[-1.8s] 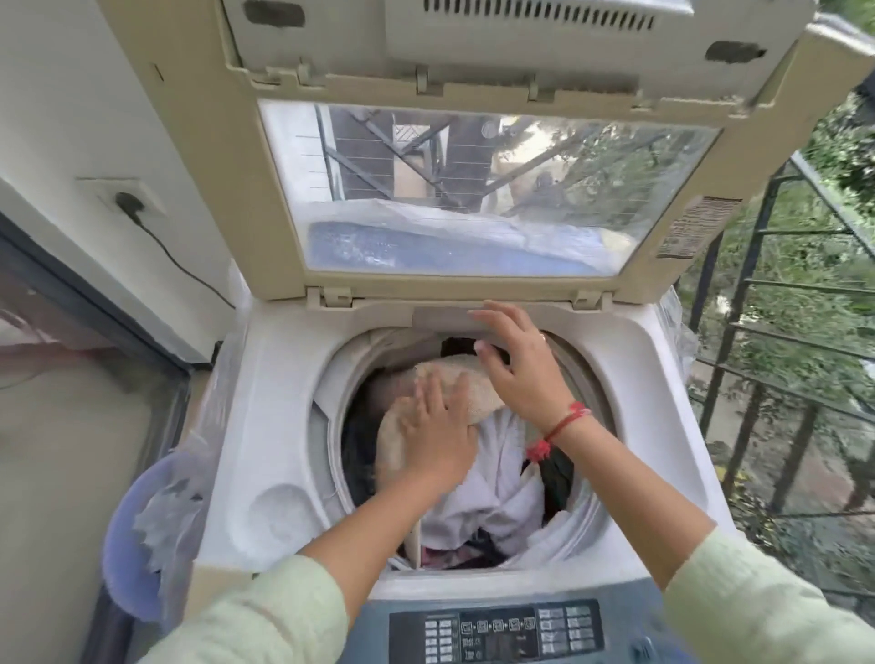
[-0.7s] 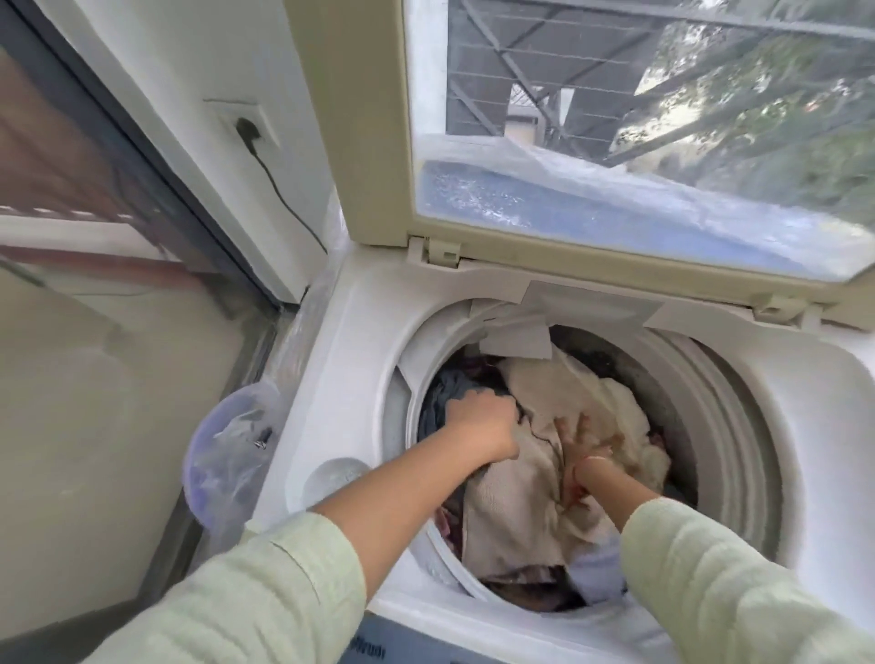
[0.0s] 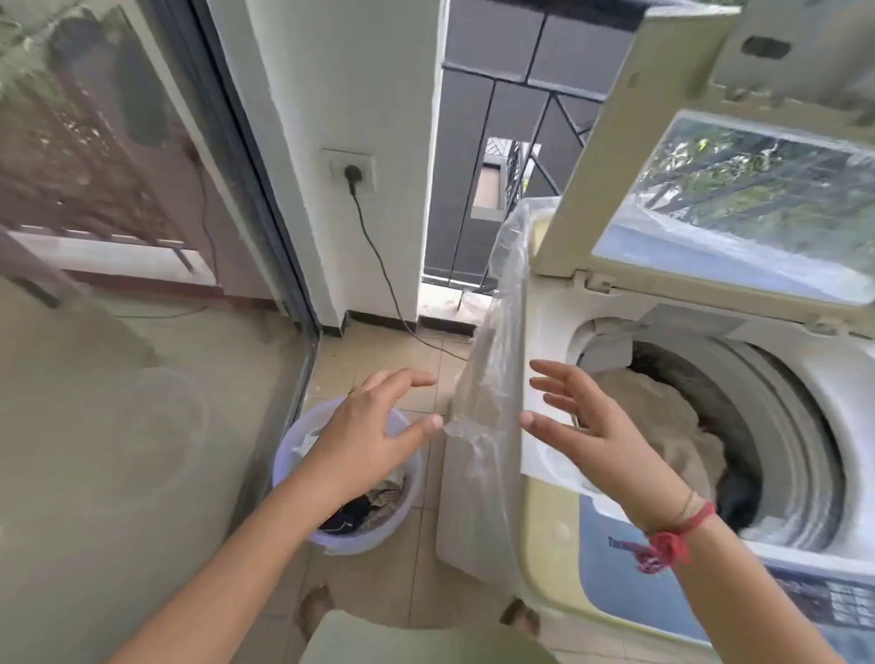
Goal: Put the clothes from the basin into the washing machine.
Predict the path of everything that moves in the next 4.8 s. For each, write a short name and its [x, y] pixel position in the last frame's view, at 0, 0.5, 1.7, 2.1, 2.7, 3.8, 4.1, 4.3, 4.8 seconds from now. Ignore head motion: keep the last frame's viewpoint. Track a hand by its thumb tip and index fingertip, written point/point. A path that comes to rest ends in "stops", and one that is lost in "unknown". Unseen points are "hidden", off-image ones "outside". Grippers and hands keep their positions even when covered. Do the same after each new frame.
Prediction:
black shirt with white stitching: [347, 515] [347, 515] [358, 494] hidden hidden [335, 370] [349, 355] [422, 351] outside
white shirt: hidden [258, 440] [258, 440] [258, 440] hidden [151, 418] [101, 388] [129, 327] outside
left hand: [444, 413]/[443, 379] [261, 507]/[265, 481] [323, 504]/[314, 468] unknown
right hand: [521, 418]/[521, 364] [307, 490]/[315, 464] [372, 459]/[366, 461] unknown

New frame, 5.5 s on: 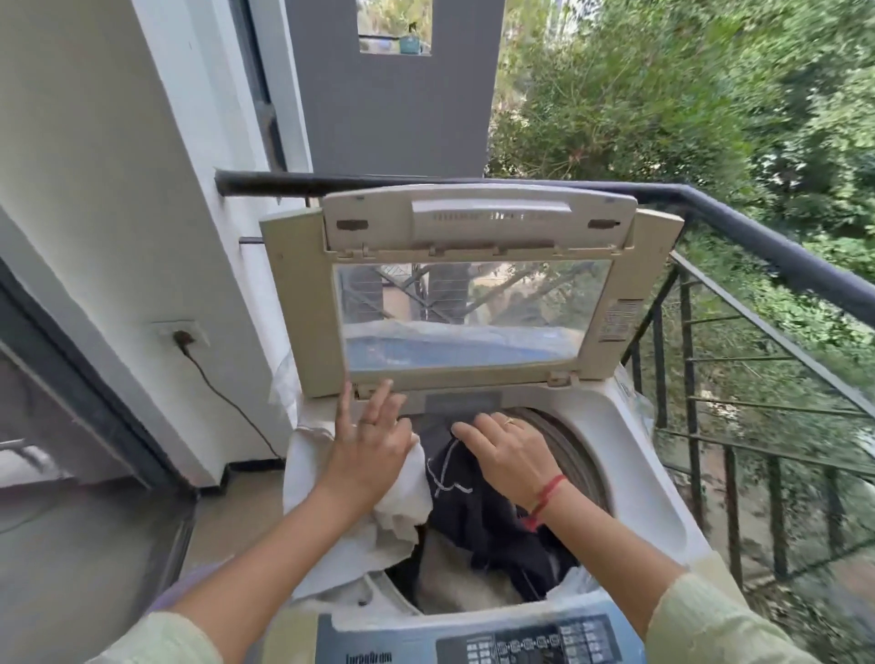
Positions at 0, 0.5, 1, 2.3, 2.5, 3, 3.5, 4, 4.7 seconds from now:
black shirt with white stitching: [485, 513] [470, 528] [547, 456] [514, 514] [526, 498] [559, 379] [514, 370] [482, 480] [463, 538]
white shirt: [362, 513] [365, 514] [461, 461] [436, 530] [437, 521] [426, 540] stops
left hand: [408, 435]/[391, 441] [370, 500]/[391, 484] [459, 358]/[480, 352] [434, 508]/[438, 494] [422, 516]/[410, 502] [506, 363]/[507, 364] [446, 212]/[437, 215] [387, 430]/[430, 411] [414, 509]/[423, 475]
right hand: [478, 436]/[458, 423] [496, 524]/[466, 498] [606, 358]/[583, 331] [501, 477]/[546, 492] [529, 419]/[532, 410] [618, 204]/[601, 220] [694, 203]/[682, 212] [544, 447]/[533, 406] [509, 544]/[509, 498]

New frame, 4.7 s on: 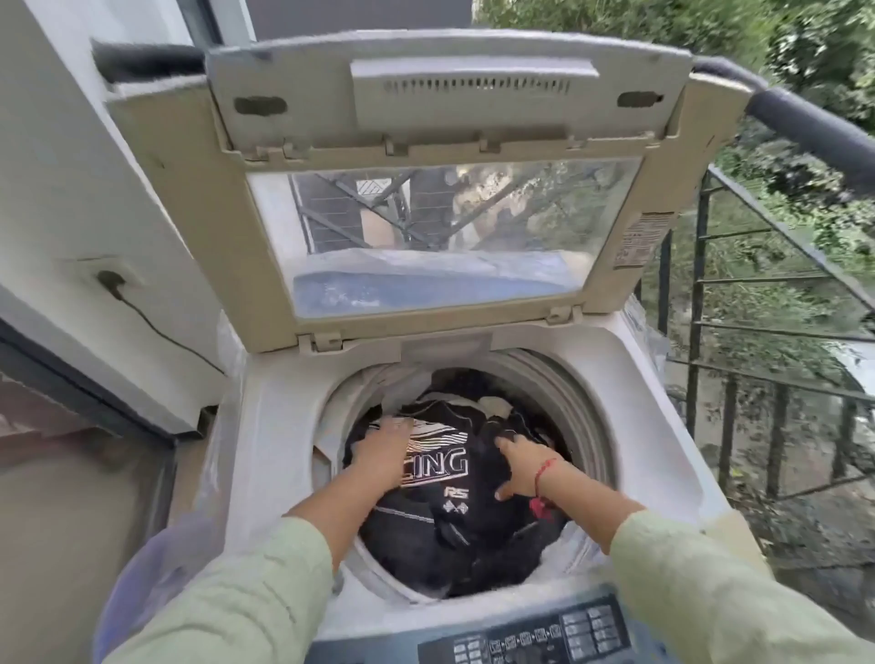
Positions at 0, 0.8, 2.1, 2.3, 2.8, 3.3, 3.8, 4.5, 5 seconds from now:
black shirt with white stitching: [451, 493] [500, 409] [532, 492] stops
white shirt: [411, 497] [411, 497] [479, 308] [502, 247] [549, 317] [533, 440] [464, 408] [436, 416] [449, 408]
left hand: [395, 468]/[405, 428] [427, 401]/[440, 365] [448, 299]/[475, 317] [455, 220]/[464, 240] [350, 119]/[381, 143] [421, 353]/[429, 280] [444, 284]/[442, 301] [310, 346]/[375, 287] [326, 282]/[394, 260]
right hand: [501, 498]/[501, 447] [580, 386]/[582, 401] [587, 216]/[562, 224] [686, 121]/[635, 96] [784, 168]/[770, 124] [594, 288]/[569, 299] [547, 369]/[555, 354] [627, 325]/[562, 303] [657, 259]/[606, 248]

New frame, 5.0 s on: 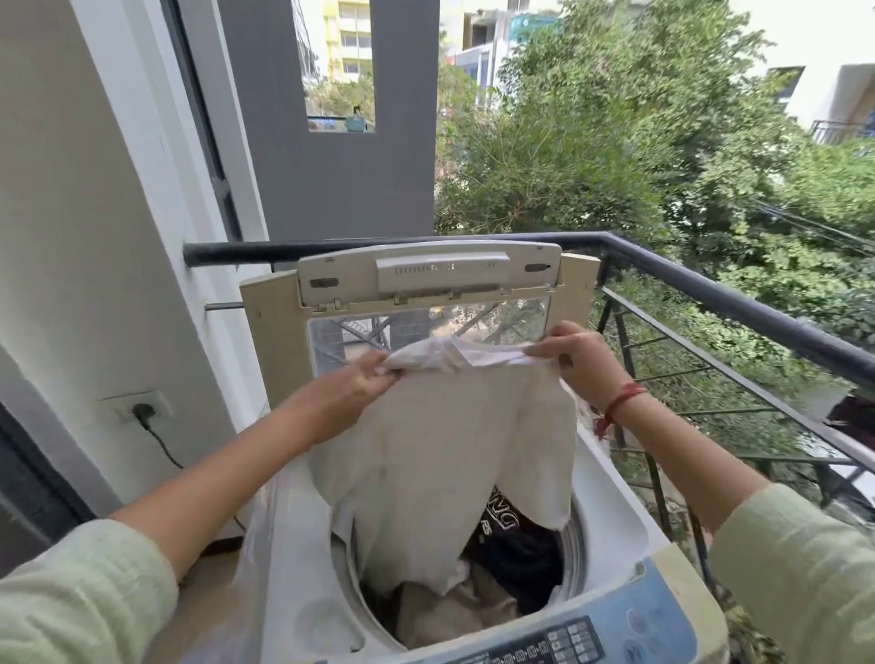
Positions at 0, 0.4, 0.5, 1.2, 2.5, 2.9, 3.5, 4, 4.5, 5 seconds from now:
white shirt: [444, 452] [433, 473] [447, 486] [458, 581] [415, 553] stops
left hand: [363, 373]/[403, 360] [350, 447]/[422, 449] [347, 458]/[421, 463] [421, 537]/[436, 491] [424, 509]/[425, 482] outside outside outside outside outside
right hand: [562, 349]/[531, 345] [590, 390]/[559, 408] [614, 407]/[588, 419] [497, 529]/[464, 492] [409, 496]/[407, 469] [88, 661]/[108, 600] outside outside outside outside

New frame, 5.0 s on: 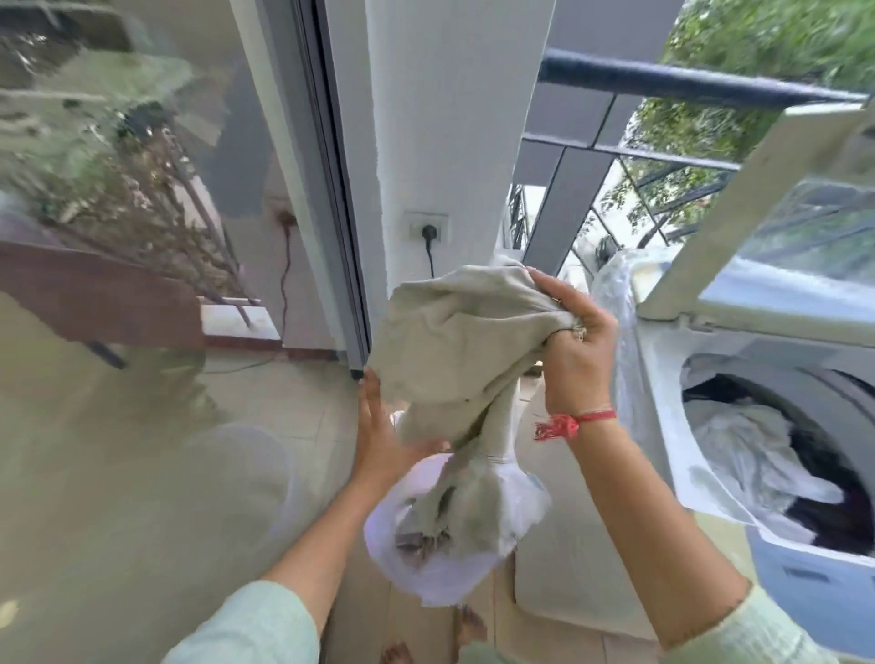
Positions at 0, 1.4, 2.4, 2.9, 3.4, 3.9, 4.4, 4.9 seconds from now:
light grey trousers: [458, 376] [514, 388] [468, 368] [451, 378] [430, 390] [447, 290] [566, 307] outside
left hand: [456, 446]/[366, 368] [543, 288]/[624, 244] [437, 277]/[495, 236] unknown
right hand: [545, 336]/[529, 275] [500, 105]/[488, 48] [503, 386]/[506, 357] unknown

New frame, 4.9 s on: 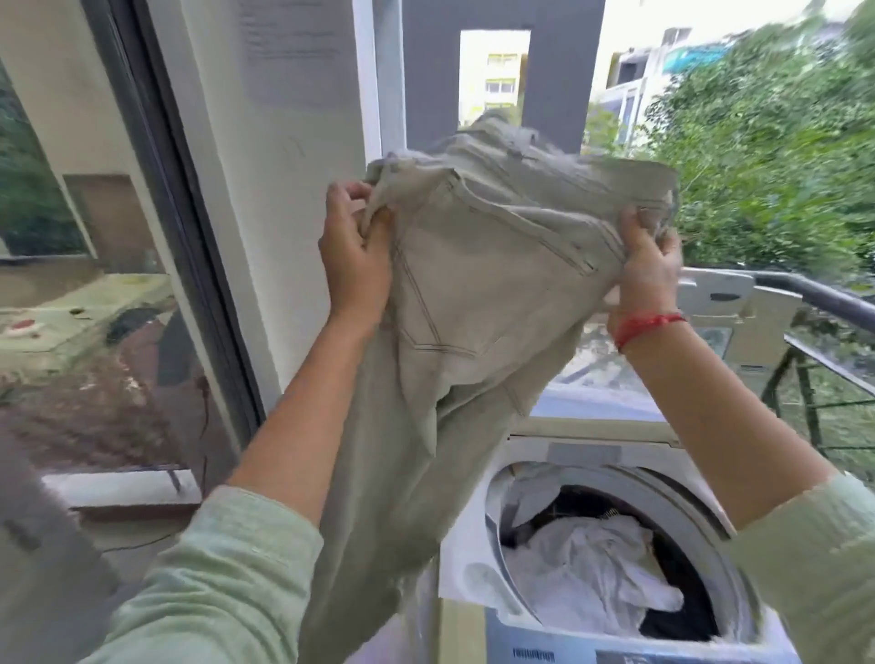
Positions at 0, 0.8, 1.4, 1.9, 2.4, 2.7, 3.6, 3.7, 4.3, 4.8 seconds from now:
light grey trousers: [458, 342] [595, 363] [610, 439] [541, 469] [563, 453] [667, 396] [566, 554] [549, 546] [503, 528] [526, 501]
left hand: [392, 191]/[376, 196] [573, 237]/[564, 235] [632, 414]/[649, 349] [550, 395]/[560, 363] [543, 522]/[514, 445] [614, 437]/[608, 422] [568, 516]/[558, 501] [539, 487]/[526, 466] [459, 519]/[426, 518] [499, 441]/[469, 445]
right hand: [630, 197]/[638, 213] [688, 299]/[707, 252] [727, 375]/[710, 354] [607, 531]/[620, 462] [668, 419]/[667, 414] [790, 340]/[816, 334] [649, 595]/[639, 585] [635, 568]/[635, 568] [561, 613]/[534, 580] [613, 532]/[605, 528]

